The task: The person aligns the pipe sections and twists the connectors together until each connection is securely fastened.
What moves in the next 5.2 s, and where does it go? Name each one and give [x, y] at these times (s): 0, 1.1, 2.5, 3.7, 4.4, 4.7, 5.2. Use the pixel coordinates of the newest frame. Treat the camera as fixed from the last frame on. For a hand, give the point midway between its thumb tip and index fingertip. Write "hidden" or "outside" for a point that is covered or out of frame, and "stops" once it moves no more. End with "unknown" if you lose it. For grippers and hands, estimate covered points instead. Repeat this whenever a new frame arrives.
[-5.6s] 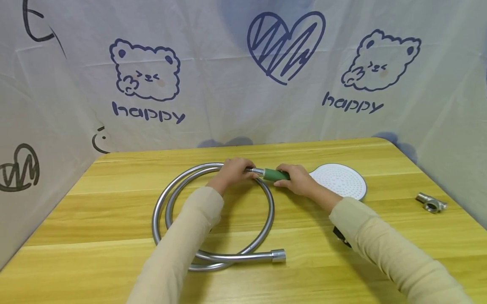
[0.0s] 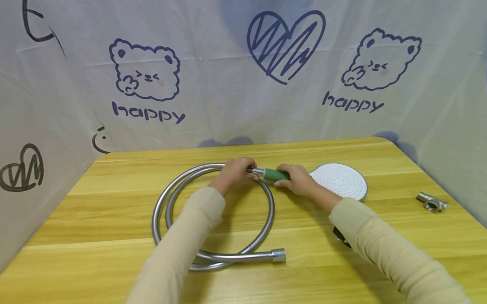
green and white shower head: [323, 178] [323, 178] [320, 173] [311, 166] stops
coiled silver shower hose: [156, 215] [154, 215] [157, 214] [153, 216] [145, 221] stops
left hand: [255, 174] [256, 174] [240, 167] [233, 167] [235, 169] [235, 171] [238, 178]
right hand: [272, 176] [272, 176] [270, 171] [266, 165] [269, 166] [272, 169] [279, 173]

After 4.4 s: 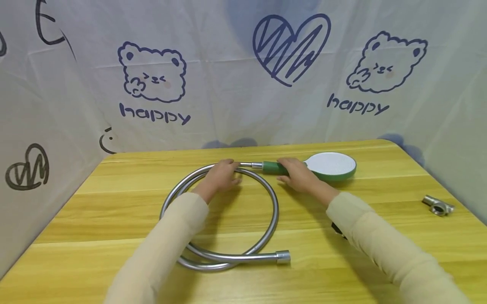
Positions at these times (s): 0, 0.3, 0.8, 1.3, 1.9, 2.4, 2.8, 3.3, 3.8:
left hand: [239, 170] [240, 172] [243, 179] [246, 198] [250, 226] [257, 245] [267, 249] [274, 253] [276, 254]
right hand: [274, 168] [276, 170] [284, 175] [295, 181] [315, 185] [339, 186] [355, 186] [375, 186] [397, 186]

